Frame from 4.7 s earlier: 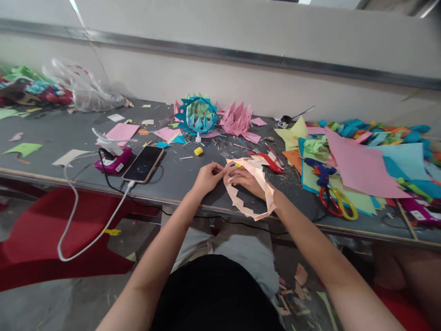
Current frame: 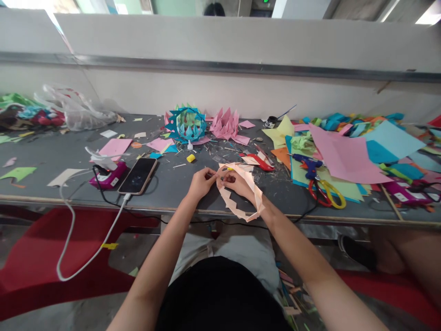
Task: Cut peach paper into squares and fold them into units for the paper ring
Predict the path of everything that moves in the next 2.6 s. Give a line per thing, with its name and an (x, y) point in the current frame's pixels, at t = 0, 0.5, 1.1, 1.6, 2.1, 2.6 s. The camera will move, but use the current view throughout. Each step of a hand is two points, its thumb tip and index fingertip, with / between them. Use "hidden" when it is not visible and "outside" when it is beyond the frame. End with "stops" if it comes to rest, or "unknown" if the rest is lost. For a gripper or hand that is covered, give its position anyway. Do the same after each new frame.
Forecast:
peach paper ring: (240, 191) (235, 185) (234, 188) (220, 181) (216, 181) (228, 190)
left hand: (218, 175)/(216, 177) (213, 170)/(213, 171) (218, 176)/(217, 174) (210, 170)/(208, 165) (208, 168)/(207, 164) (211, 174)/(211, 172)

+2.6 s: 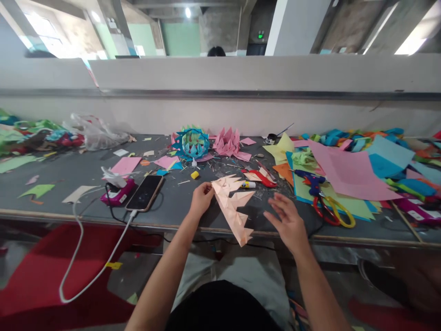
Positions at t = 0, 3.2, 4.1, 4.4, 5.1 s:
peach paper ring: (232, 207) (241, 188) (240, 187) (238, 182) (237, 181)
left hand: (215, 191)/(216, 189) (231, 220)/(237, 229) (234, 203)/(232, 210) (230, 188)/(229, 195) (227, 173)/(231, 179)
right hand: (269, 213)/(271, 207) (258, 185)/(255, 187) (254, 185)/(250, 189) (250, 178)/(248, 183) (235, 178)/(234, 181)

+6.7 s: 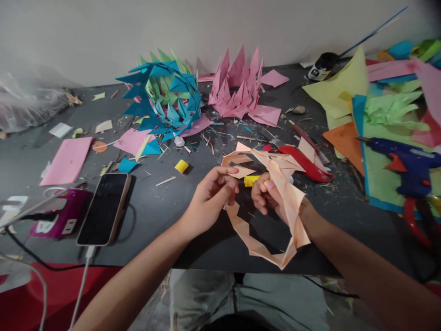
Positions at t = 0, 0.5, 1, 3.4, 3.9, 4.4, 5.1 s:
peach paper ring: (265, 203) (264, 204) (265, 206) (247, 196) (238, 214) (261, 198) (230, 215)
left hand: (237, 182)/(238, 174) (245, 188)/(236, 179) (245, 194)/(236, 180) (215, 175)/(216, 168) (216, 174)/(215, 172) (217, 170)/(212, 157) (236, 162)/(234, 162)
right hand: (265, 182)/(261, 193) (253, 190)/(251, 204) (251, 200)/(255, 189) unknown

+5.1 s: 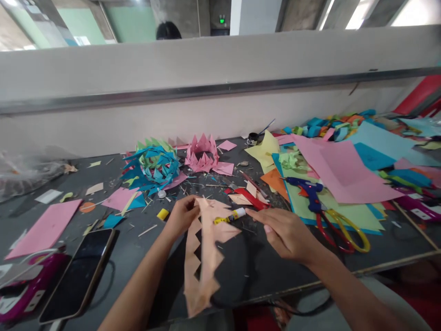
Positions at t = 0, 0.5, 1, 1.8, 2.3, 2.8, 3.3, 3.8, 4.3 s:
peach paper ring: (205, 250) (217, 237) (228, 226) (237, 248) (235, 251) (234, 253) (235, 244) (229, 239) (225, 241)
blue hot glue gun: (308, 191) (309, 188) (276, 191) (233, 227) (227, 230) (227, 233) (235, 226) (247, 215) (297, 181)
right hand: (266, 224)/(246, 212) (305, 194)/(314, 198) (285, 201)/(284, 192) (250, 231)/(246, 218) (248, 231)/(242, 223) (250, 231)/(242, 223) (252, 229)/(249, 219) (248, 226)/(252, 210) (300, 194)/(300, 185)

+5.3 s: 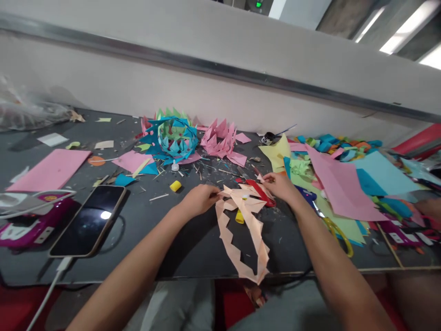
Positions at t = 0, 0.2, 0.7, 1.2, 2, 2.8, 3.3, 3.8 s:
folded peach paper unit: (261, 179) (265, 187) (260, 217) (246, 233) (252, 219) (256, 221) (230, 205) (229, 206)
right hand: (263, 183)/(262, 181) (272, 185)/(268, 183) (252, 216)/(252, 215) (258, 229)/(253, 232) (248, 231)/(242, 232) (259, 233)/(250, 235) (232, 215)/(220, 212) (231, 221)/(221, 219)

